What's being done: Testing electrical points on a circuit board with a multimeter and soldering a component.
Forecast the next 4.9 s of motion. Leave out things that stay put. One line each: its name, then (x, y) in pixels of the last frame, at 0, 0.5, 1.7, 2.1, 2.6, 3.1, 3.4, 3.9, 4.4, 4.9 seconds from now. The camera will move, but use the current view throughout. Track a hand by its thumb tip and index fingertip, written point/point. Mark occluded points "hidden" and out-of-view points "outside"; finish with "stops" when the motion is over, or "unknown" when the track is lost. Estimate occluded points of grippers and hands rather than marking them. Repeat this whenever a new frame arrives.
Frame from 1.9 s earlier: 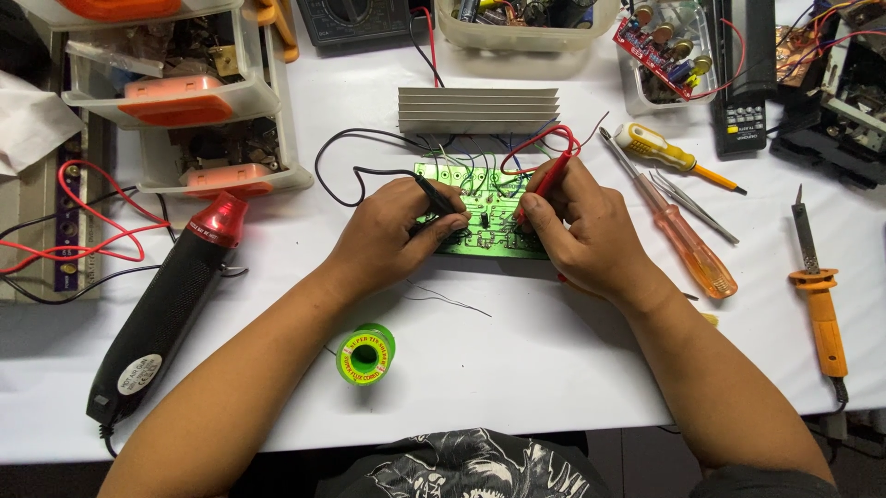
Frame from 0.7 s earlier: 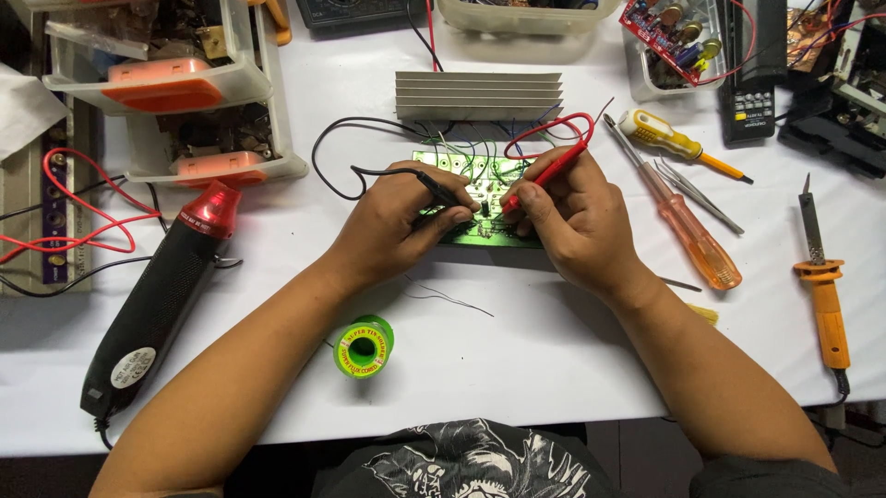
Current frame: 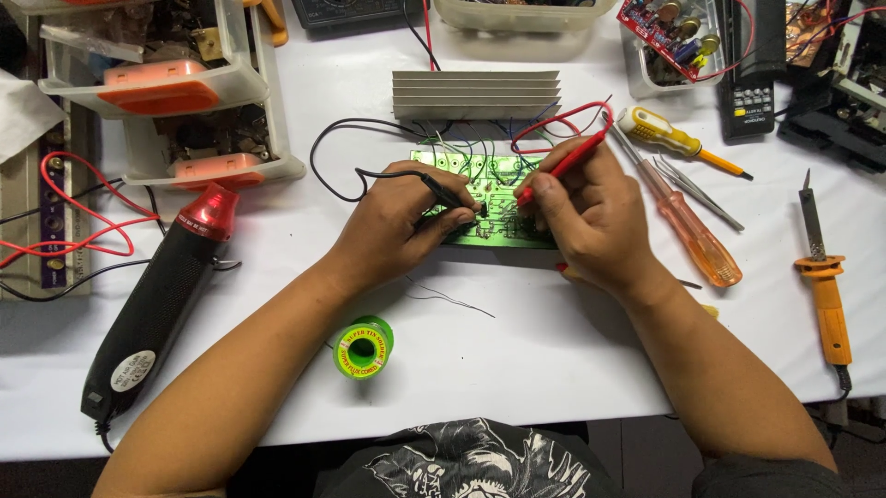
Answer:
red multimeter probe: (562, 167) (537, 179) (535, 178) (560, 166) (551, 170) (548, 172) (545, 172) (547, 177) (535, 182) (533, 181)
right hand: (538, 177)/(542, 169) (520, 191)/(521, 182) (515, 193)/(516, 184) (539, 178)/(541, 169) (532, 184)/(532, 175) (531, 184)/(529, 177) (526, 186)/(525, 178) (526, 189)/(526, 181) (515, 195)/(516, 186) (514, 195)/(515, 187)

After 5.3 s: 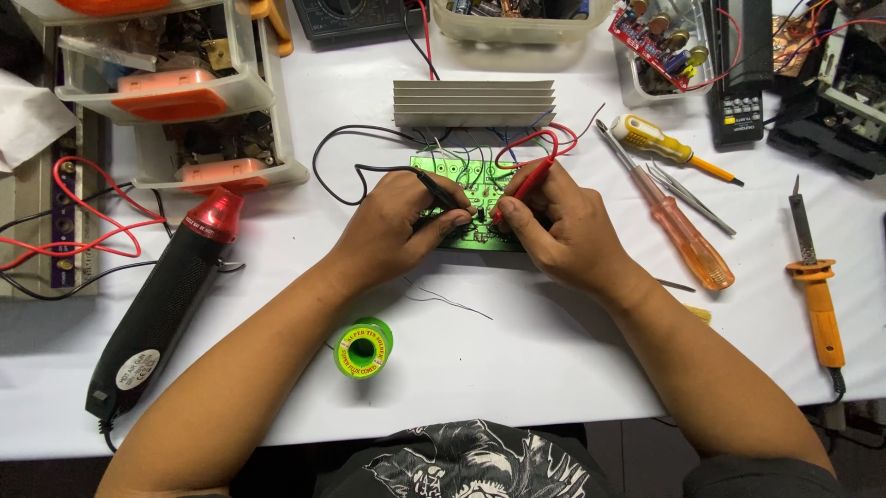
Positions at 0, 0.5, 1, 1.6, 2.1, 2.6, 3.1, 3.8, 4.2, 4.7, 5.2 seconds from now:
black multimeter probe: (440, 192) (438, 191) (438, 193) (426, 189) (357, 159) (354, 154) (351, 157) (352, 156) (348, 155) (320, 149) (353, 155)
red multimeter probe: (526, 185) (537, 179) (534, 180) (565, 173) (519, 229) (525, 235) (575, 200) (576, 155) (576, 156) (541, 244) (519, 259)
green circuit board: (483, 205) (483, 205) (483, 205) (483, 205) (481, 204) (482, 197) (497, 175) (499, 166) (498, 169) (482, 213) (475, 217)
left hand: (469, 214)/(467, 202) (467, 214)/(465, 204) (467, 215)/(466, 202) (458, 208)/(458, 197) (377, 169)/(393, 165) (377, 166)/(393, 163) (371, 163)/(388, 161) (371, 164)/(387, 159) (366, 160)/(383, 156) (337, 151)/(352, 141) (385, 165)/(393, 143)
right hand: (506, 202)/(507, 194) (525, 189)/(525, 179) (522, 191)/(522, 178) (547, 178)/(545, 171) (501, 263)/(505, 227) (508, 239)/(500, 215) (543, 202)/(535, 193) (542, 162)/(540, 171) (543, 162)/(539, 174) (521, 251)/(513, 231) (496, 264)/(496, 243)

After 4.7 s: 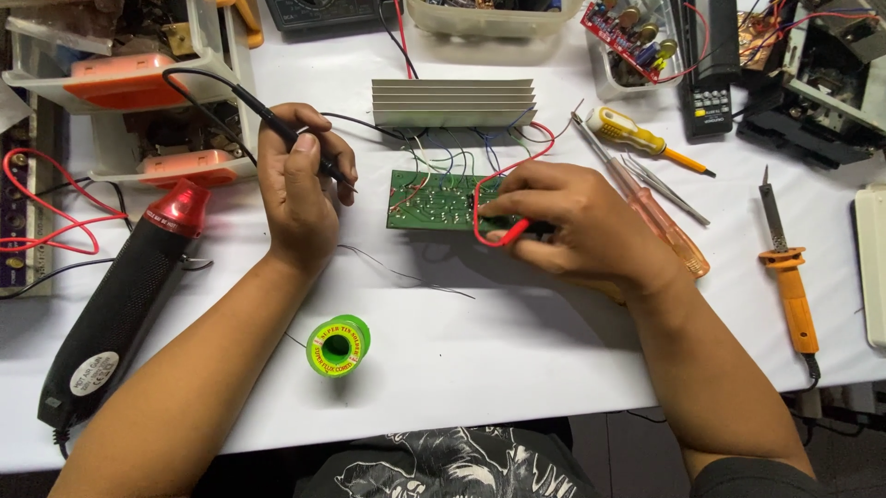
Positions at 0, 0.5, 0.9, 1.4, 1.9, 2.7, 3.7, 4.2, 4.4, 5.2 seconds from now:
black multimeter probe: (288, 134) (323, 141) (375, 170) (402, 192) (412, 210) (414, 210) (415, 205) (415, 205) (415, 205) (408, 200)
red multimeter probe: (516, 231) (496, 247) (560, 172) (524, 183) (546, 159) (519, 183) (506, 192) stops
left hand: (306, 136)/(322, 128) (356, 151)/(364, 129) (421, 192)/(416, 175) (446, 215)/(440, 203) (450, 221)/(450, 215) (449, 220)/(449, 213) (444, 220)/(444, 213) stops
right hand: (497, 238)/(489, 218) (473, 254)/(472, 231) (539, 161)/(510, 185) (518, 164)/(509, 181) (526, 153)/(514, 169) (492, 188)/(498, 185) (480, 198)/(483, 192) stops

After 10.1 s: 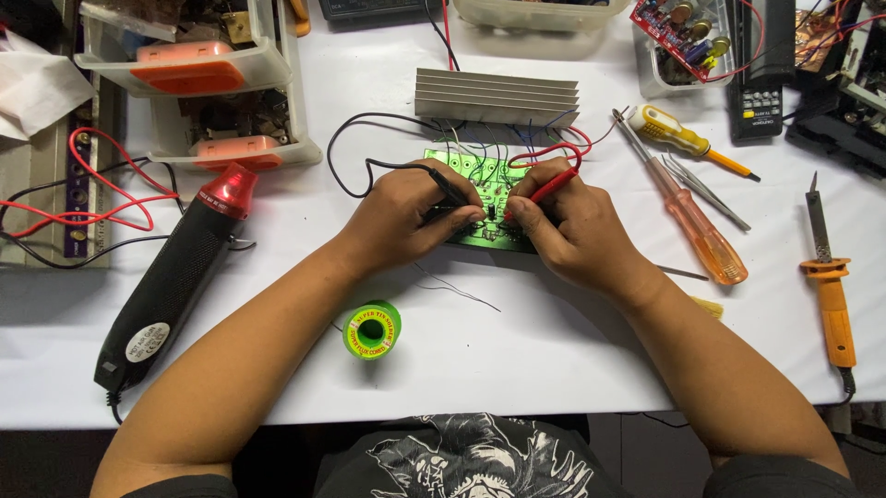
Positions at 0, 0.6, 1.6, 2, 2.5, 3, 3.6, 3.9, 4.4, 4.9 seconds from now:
red multimeter probe: (545, 190) (547, 188) (547, 189) (546, 191) (568, 176) (559, 179) (554, 183) (550, 188) (555, 180) (560, 177)
right hand: (517, 196)/(520, 186) (517, 194)/(521, 187) (520, 193)/(521, 187) (515, 195)/(522, 190) (541, 182)/(545, 179) (534, 188)/(537, 184) (526, 196)/(532, 188) (521, 198)/(529, 187) (525, 188)/(532, 183) (530, 184)/(536, 179)

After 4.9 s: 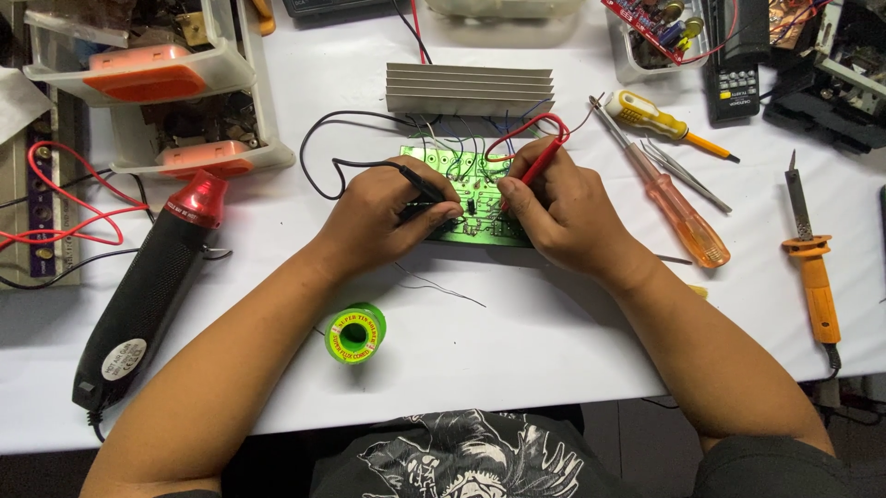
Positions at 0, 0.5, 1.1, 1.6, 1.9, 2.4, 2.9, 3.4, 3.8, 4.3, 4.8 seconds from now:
red multimeter probe: (536, 169) (530, 174) (537, 165) (531, 169) (526, 173) (517, 191) (546, 162) (537, 166) stops
right hand: (506, 177)/(512, 172) (503, 185)/(510, 176) (510, 170)/(516, 169) (498, 178)/(504, 174) (494, 184)/(503, 180) (486, 199)/(496, 194) (514, 173)/(522, 173) (506, 180)/(513, 178) (503, 181)/(511, 178) stops

